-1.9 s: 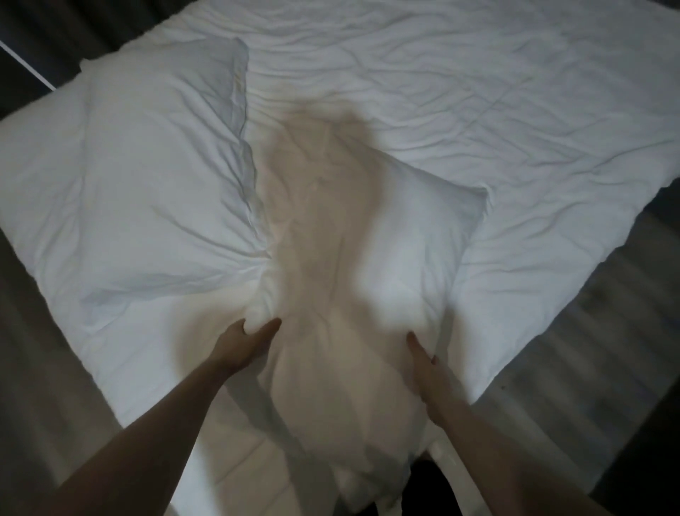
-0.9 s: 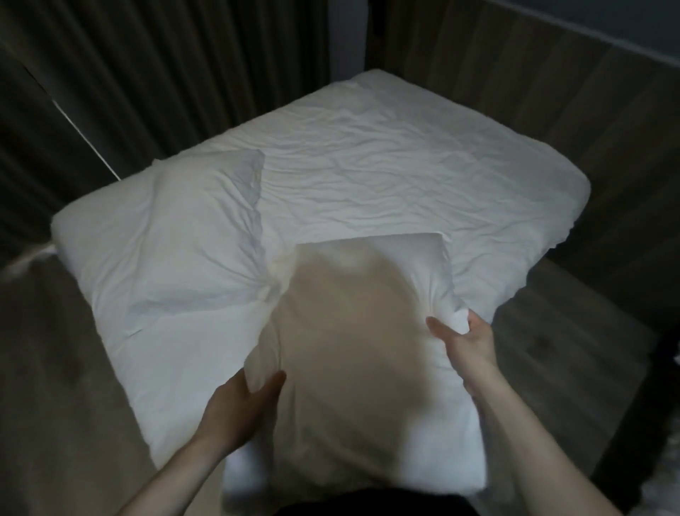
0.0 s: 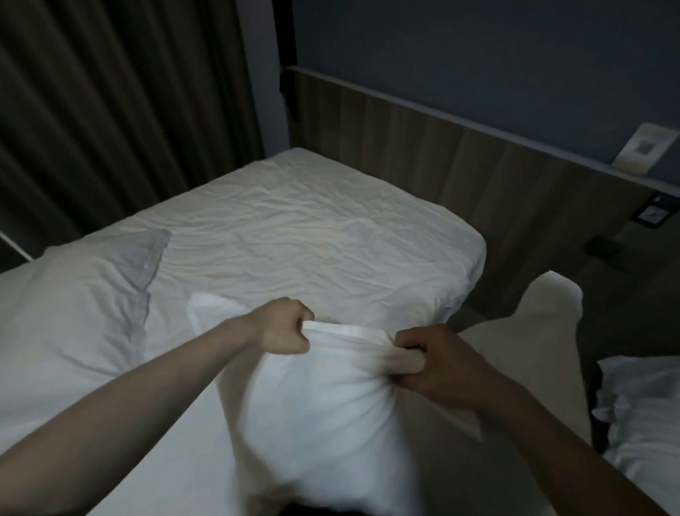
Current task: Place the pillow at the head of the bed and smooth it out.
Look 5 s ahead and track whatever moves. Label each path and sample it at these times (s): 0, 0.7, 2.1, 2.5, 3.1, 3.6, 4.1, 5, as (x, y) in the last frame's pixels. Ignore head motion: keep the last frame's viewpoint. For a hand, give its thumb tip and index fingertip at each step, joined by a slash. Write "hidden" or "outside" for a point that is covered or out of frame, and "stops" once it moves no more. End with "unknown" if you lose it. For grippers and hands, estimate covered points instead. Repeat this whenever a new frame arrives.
plain white pillow: (377, 415) (409, 233) (459, 182) (459, 173) (464, 181) (463, 178) (433, 174) (421, 226)
left hand: (297, 342)/(295, 335) (383, 203)/(382, 185) (429, 158)/(432, 156) (432, 142)/(436, 141) (451, 154)/(443, 156) (457, 153)/(450, 162) (417, 188)/(419, 200) (430, 211)/(427, 210)
right hand: (386, 368)/(412, 367) (454, 230)/(472, 229) (484, 165)/(497, 178) (488, 154)/(499, 166) (492, 163)/(499, 168) (486, 163)/(494, 170) (469, 199)/(476, 203) (456, 230)/(461, 245)

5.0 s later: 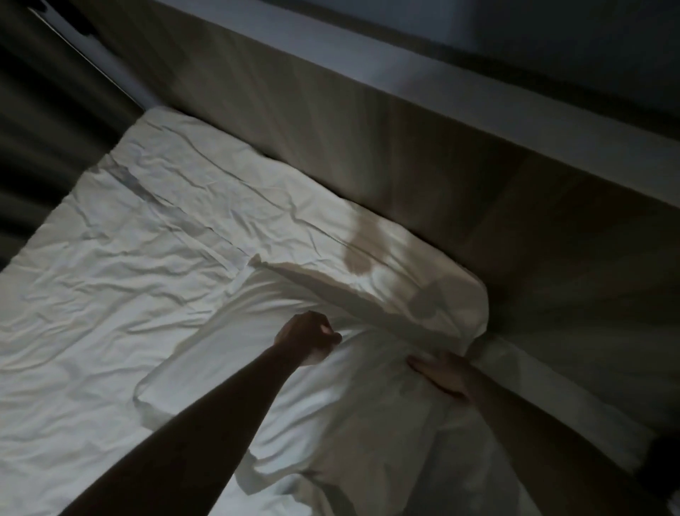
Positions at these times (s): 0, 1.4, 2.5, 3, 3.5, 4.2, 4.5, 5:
plain white pillow: (319, 383) (356, 373) (416, 246) (416, 253) (417, 246) (428, 250) (441, 263) (441, 265)
left hand: (337, 336)/(328, 340) (274, 357)/(268, 340) (327, 126)/(327, 120) (360, 188)/(318, 212) (321, 172)/(343, 197) (351, 174)/(372, 200) (385, 196)/(383, 214) (389, 207)/(377, 229)
right hand: (405, 355)/(428, 349) (404, 353)/(423, 347) (533, 197)/(528, 220) (533, 264)/(558, 269) (554, 243)/(567, 272) (606, 268)/(612, 276) (611, 295)/(633, 286) (609, 275)/(621, 264)

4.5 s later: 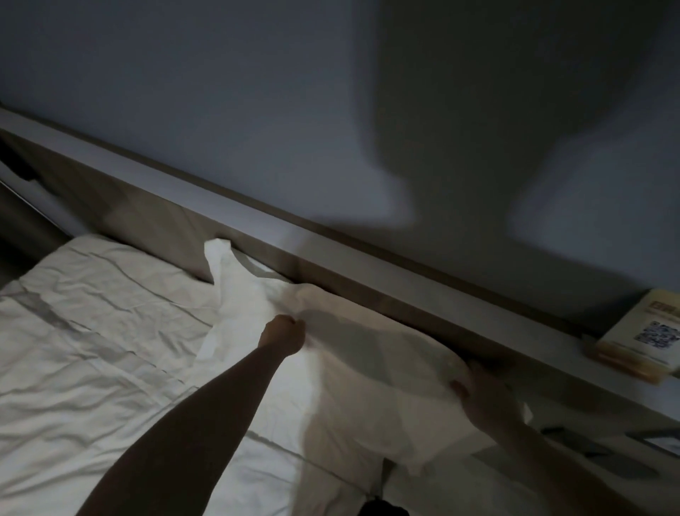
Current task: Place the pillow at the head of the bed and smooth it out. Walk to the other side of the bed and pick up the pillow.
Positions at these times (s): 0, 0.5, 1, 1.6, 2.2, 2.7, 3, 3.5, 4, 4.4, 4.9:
plain white pillow: (351, 367) (350, 369) (360, 374) (361, 373) (369, 373) (352, 342) stops
left hand: (301, 322)/(300, 334) (304, 329)/(297, 346) (319, 329)/(314, 337) (303, 296)/(295, 269) (318, 305)/(309, 282) (311, 378)/(308, 348) (300, 473)/(294, 438) outside outside unknown
right hand: (450, 380)/(462, 372) (445, 366)/(453, 358) (461, 375)/(466, 372) (437, 367)/(444, 348) (464, 356)/(462, 350) (429, 404)/(438, 369) (427, 460)/(430, 419) outside outside unknown

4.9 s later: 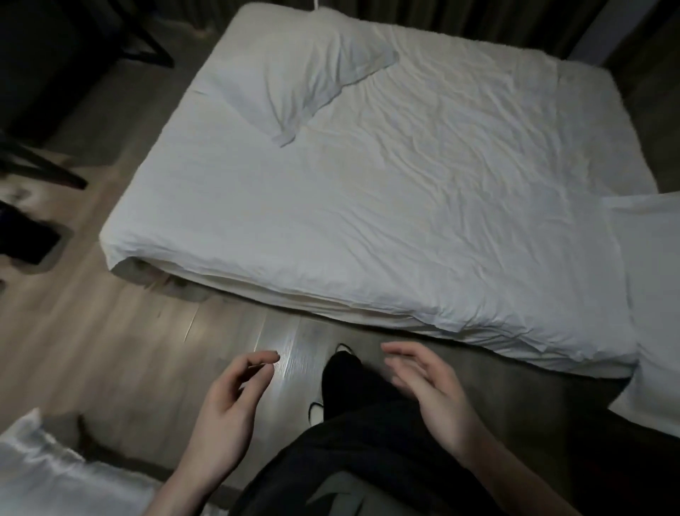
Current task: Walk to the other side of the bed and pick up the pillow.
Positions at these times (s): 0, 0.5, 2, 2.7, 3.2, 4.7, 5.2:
white pillow with yellow lettering: (292, 69) (292, 69) (292, 69) (292, 69) (292, 69) (297, 66) (253, 31)
left hand: (270, 365)/(281, 356) (130, 273)/(141, 267) outside outside outside outside outside
right hand: (392, 363)/(382, 353) (242, 262)/(231, 254) outside outside outside (246, 54)/(233, 80) (191, 6)/(188, 15)

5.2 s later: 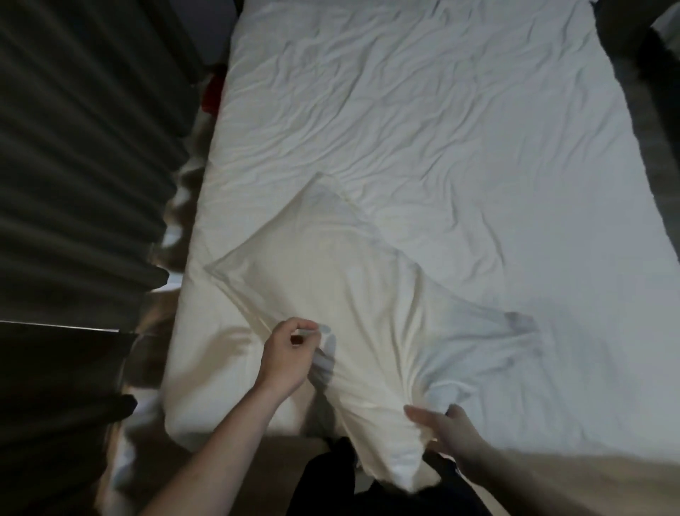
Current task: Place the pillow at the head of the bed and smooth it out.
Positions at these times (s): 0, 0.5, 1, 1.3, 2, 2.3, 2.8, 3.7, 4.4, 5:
white pillow with yellow lettering: (361, 319) (345, 315) (337, 318) (367, 324) (273, 404) (192, 438) (125, 418) (20, 302) (89, 172) (135, 39)
left hand: (317, 332)/(319, 331) (327, 368)/(327, 364) (314, 353)/(318, 345) (225, 311)/(208, 281) (71, 491)/(72, 471) outside outside outside outside outside
right hand: (408, 421)/(414, 428) (416, 310)/(451, 300) (382, 338)/(383, 332) (382, 348)/(400, 356) (292, 440)/(301, 431) (252, 454)/(262, 447) (97, 422)/(139, 347) outside (27, 89)/(38, 99) outside

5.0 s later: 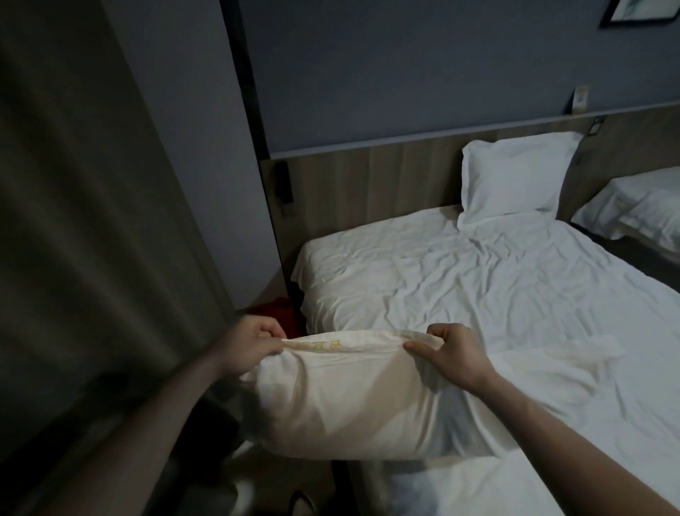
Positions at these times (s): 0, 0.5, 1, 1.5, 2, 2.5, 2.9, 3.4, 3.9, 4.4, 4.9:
white pillow with yellow lettering: (398, 399) (369, 300) (367, 240) (357, 203) (354, 178) (353, 177) (359, 185) (363, 190) (368, 183) (359, 184) (354, 182)
left hand: (281, 349)/(285, 348) (297, 254)/(291, 255) (310, 203)/(305, 205) (315, 177)/(311, 180) (319, 173)/(315, 178) (312, 171)/(311, 172) (316, 180)/(305, 184) (321, 180)/(319, 184) (328, 178)/(325, 182) (321, 176)/(319, 182) (308, 176)/(300, 181)
right hand: (409, 343)/(443, 355) (388, 267)/(413, 278) (384, 222)/(401, 229) (376, 186)/(392, 193) (366, 168)/(377, 166) (371, 175)/(376, 171) (375, 180)/(383, 171) (382, 182)/(385, 187) (392, 167)/(393, 173) (389, 169)/(388, 170) (367, 204)/(381, 199)

